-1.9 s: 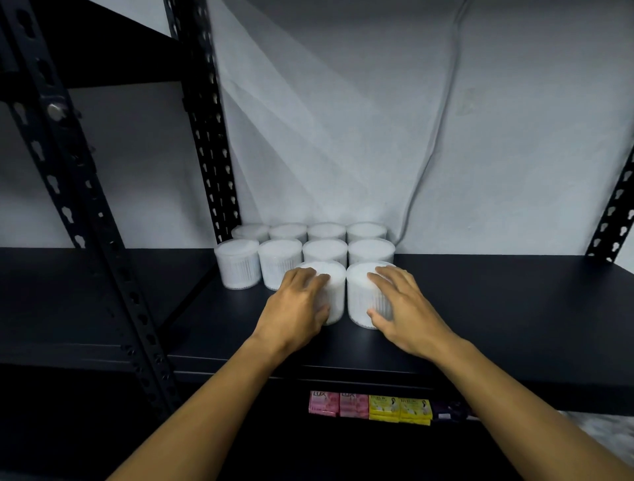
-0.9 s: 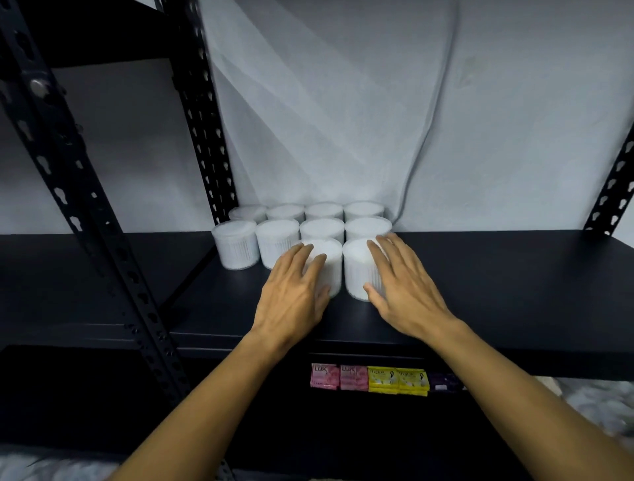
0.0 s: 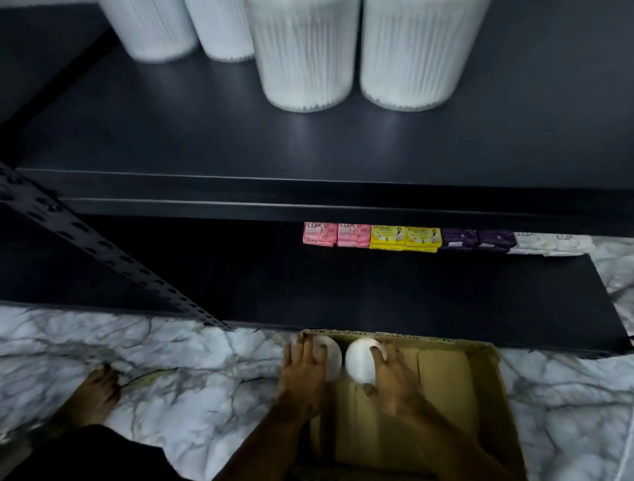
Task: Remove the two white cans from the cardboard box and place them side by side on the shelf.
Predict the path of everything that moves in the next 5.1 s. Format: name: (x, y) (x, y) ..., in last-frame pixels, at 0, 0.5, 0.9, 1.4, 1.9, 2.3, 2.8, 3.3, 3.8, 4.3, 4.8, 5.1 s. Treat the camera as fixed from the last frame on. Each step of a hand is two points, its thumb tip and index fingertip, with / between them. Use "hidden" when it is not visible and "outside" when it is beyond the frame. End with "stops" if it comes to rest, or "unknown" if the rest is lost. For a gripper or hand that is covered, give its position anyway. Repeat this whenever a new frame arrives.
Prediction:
white cotton bud can: (323, 358) (326, 359) (325, 360) (272, 313) (19, 119) (24, 98) (5, 89) (44, 74) (69, 33) (72, 27) (78, 28) (78, 28)
white cotton bud can: (365, 360) (364, 361) (374, 357) (378, 315) (207, 142) (149, 92) (136, 76) (172, 67) (186, 36) (190, 37) (189, 24) (189, 24)
left hand: (331, 385)/(317, 341) (321, 383)/(315, 353) (336, 389)/(324, 333) (297, 370)/(269, 263) (49, 193)/outside (39, 107)/outside (41, 107)/outside (54, 124)/(10, 26) (67, 56)/outside (67, 39)/outside (77, 24)/outside (237, 87)/outside
right hand: (360, 378)/(372, 339) (355, 380)/(367, 339) (363, 385)/(374, 329) (363, 372)/(371, 264) (144, 222)/outside (55, 107)/outside (48, 117)/outside (185, 121)/(168, 31) (216, 95)/(186, 22) (219, 100)/(189, 16) (209, 51)/outside (374, 51)/outside

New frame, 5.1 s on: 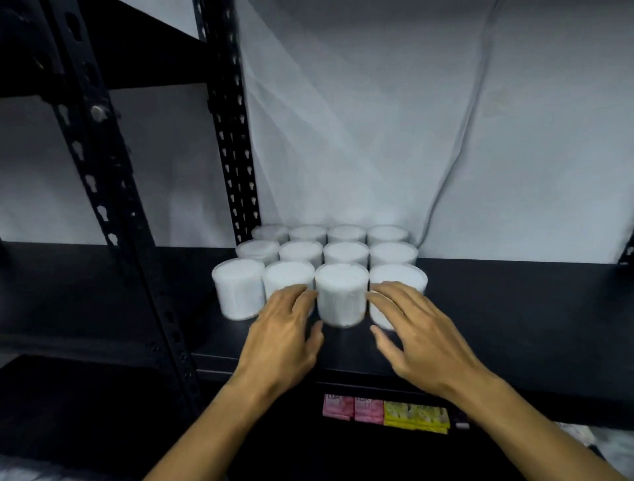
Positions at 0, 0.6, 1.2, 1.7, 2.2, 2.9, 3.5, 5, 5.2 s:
white cotton bud can: (342, 294) (347, 292) (428, 321) (453, 335) (451, 332) (453, 334) (461, 335) stops
white cotton bud can: (398, 290) (398, 298) (493, 331) (513, 339) (520, 338) (520, 336) (527, 337) (533, 336) (532, 336)
left hand: (318, 329)/(313, 294) (367, 302)/(362, 274) (448, 342)/(446, 301) (498, 323)/(430, 272) (469, 333)/(462, 275) (479, 324)/(448, 288) (503, 330)/(431, 292) (470, 327)/(442, 286) (469, 326)/(444, 285)
right hand: (375, 328)/(370, 295) (398, 306)/(395, 269) (504, 346)/(487, 298) (507, 330)/(512, 276) (524, 336)/(488, 280) (520, 330)/(503, 286) (520, 329)/(523, 292) (532, 331)/(526, 296) (534, 332)/(525, 297)

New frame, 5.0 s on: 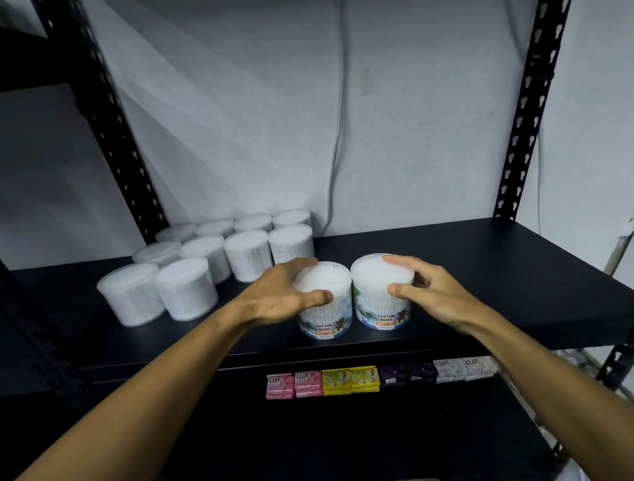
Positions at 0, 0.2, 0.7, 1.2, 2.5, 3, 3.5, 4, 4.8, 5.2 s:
white cotton bud can: (324, 300) (325, 300) (323, 301) (325, 299) (445, 218) (445, 215) (448, 214) (440, 213) stops
white cotton bud can: (382, 292) (382, 292) (381, 292) (379, 291) (484, 214) (481, 208) stops
white cotton bud can: (248, 255) (248, 255) (248, 255) (248, 255) (248, 255) (248, 255) (248, 255) (248, 255) (255, 258) (284, 285)
white cotton bud can: (291, 245) (291, 245) (291, 245) (291, 245) (291, 245) (291, 245) (291, 245) (291, 245) (297, 255) (337, 282)
left hand: (331, 294)/(317, 260) (331, 293)/(318, 260) (328, 293)/(319, 259) (320, 311)/(324, 269) (447, 217)/(442, 205) (449, 213)/(443, 202) (450, 213)/(446, 192) (345, 212)/(340, 199) (249, 260)/(252, 243) (285, 283)/(281, 276)
right hand: (386, 288)/(382, 258) (388, 288)/(381, 259) (390, 288)/(378, 259) (382, 303)/(371, 269) (494, 215)/(481, 198) (494, 211)/(479, 195) (490, 210)/(481, 188) (393, 221)/(382, 198) (283, 254)/(278, 238) (328, 292)/(324, 275)

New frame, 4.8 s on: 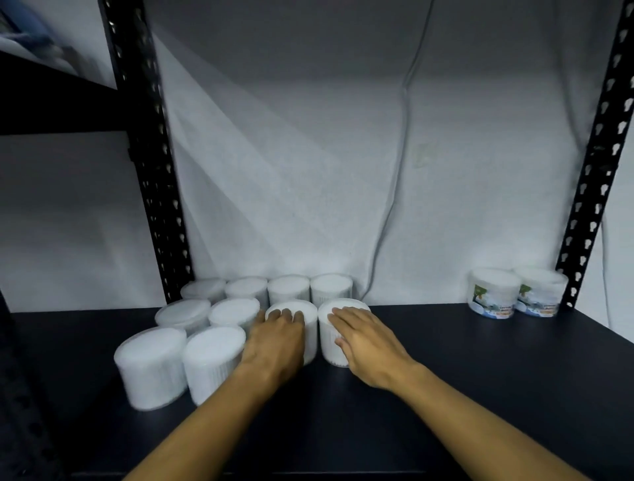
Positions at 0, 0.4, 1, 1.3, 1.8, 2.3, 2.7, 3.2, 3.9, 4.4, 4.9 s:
white cotton bud can: (293, 330) (338, 375) (359, 402) (357, 397) (363, 396) (362, 395) (364, 396) (369, 396) stops
white cotton bud can: (344, 332) (398, 376) (427, 402) (426, 396) (431, 396) (433, 396) (433, 395) (437, 393) stops
left hand: (292, 335)/(295, 314) (349, 380)/(342, 368) (413, 384)/(341, 375) (395, 394)/(360, 339) (412, 385)/(354, 334) (375, 399)/(378, 343) (409, 389)/(355, 339) (392, 397)/(378, 344) (395, 394)/(364, 343) (389, 393)/(366, 344) (390, 392)/(363, 343)
right hand: (336, 333)/(328, 312) (402, 397)/(389, 369) (415, 406)/(423, 341) (430, 402)/(405, 333) (426, 391)/(419, 327) (442, 402)/(408, 344) (432, 388)/(434, 334) (453, 397)/(421, 355) (442, 396)/(431, 355) (453, 402)/(429, 363) (447, 397)/(426, 361)

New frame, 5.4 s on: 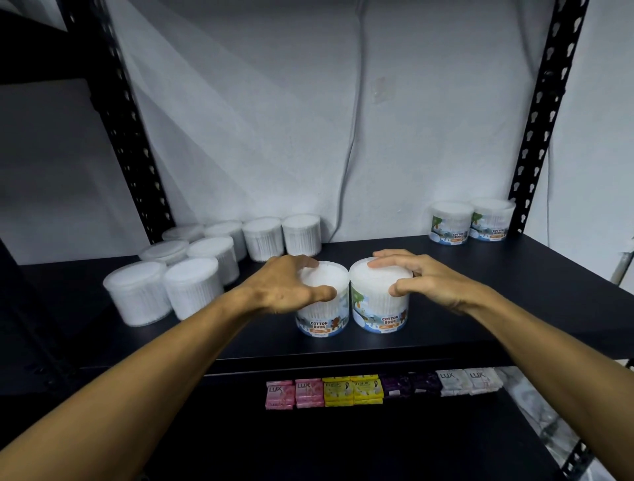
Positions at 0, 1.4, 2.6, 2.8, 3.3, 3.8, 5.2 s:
white cotton bud can: (323, 299) (376, 236) (381, 228) (381, 228) (375, 228) stops
white cotton bud can: (380, 295) (414, 235) (414, 225) stops
white cotton bud can: (263, 239) (263, 239) (263, 239) (263, 239) (263, 239) (264, 238) (290, 301)
white cotton bud can: (302, 235) (302, 235) (302, 235) (302, 235) (302, 235) (302, 235) (346, 296)
left hand: (335, 290)/(318, 260) (378, 241)/(376, 220) (383, 231)/(381, 210) (383, 231)/(380, 207) (345, 222)/(344, 204) (271, 241)/(271, 228) (310, 290)/(267, 249)
right hand: (391, 295)/(364, 271) (420, 239)/(409, 216) (420, 231)/(411, 209) (420, 231)/(411, 208) (396, 227)/(385, 203) (300, 241)/(296, 223) (328, 288)/(349, 241)

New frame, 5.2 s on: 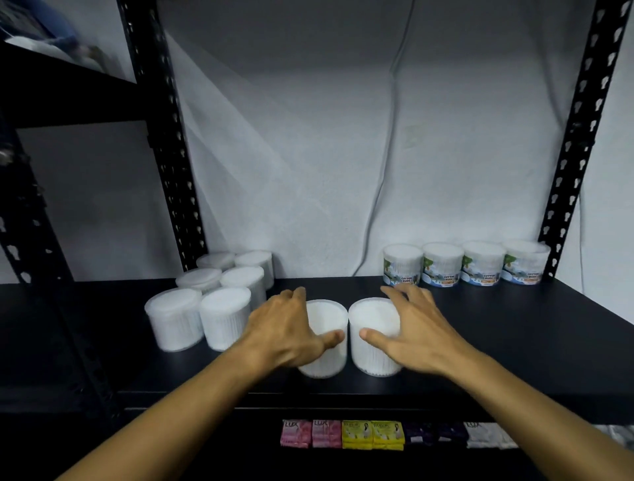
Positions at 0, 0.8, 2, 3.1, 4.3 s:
left hand: (344, 330)/(302, 285) (349, 320)/(313, 288) (351, 324)/(315, 311) (338, 330)/(319, 298) (322, 346)/(331, 308)
right hand: (362, 328)/(381, 282) (366, 330)/(368, 295) (372, 326)/(376, 299) (382, 329)/(385, 302) (383, 339)/(373, 303)

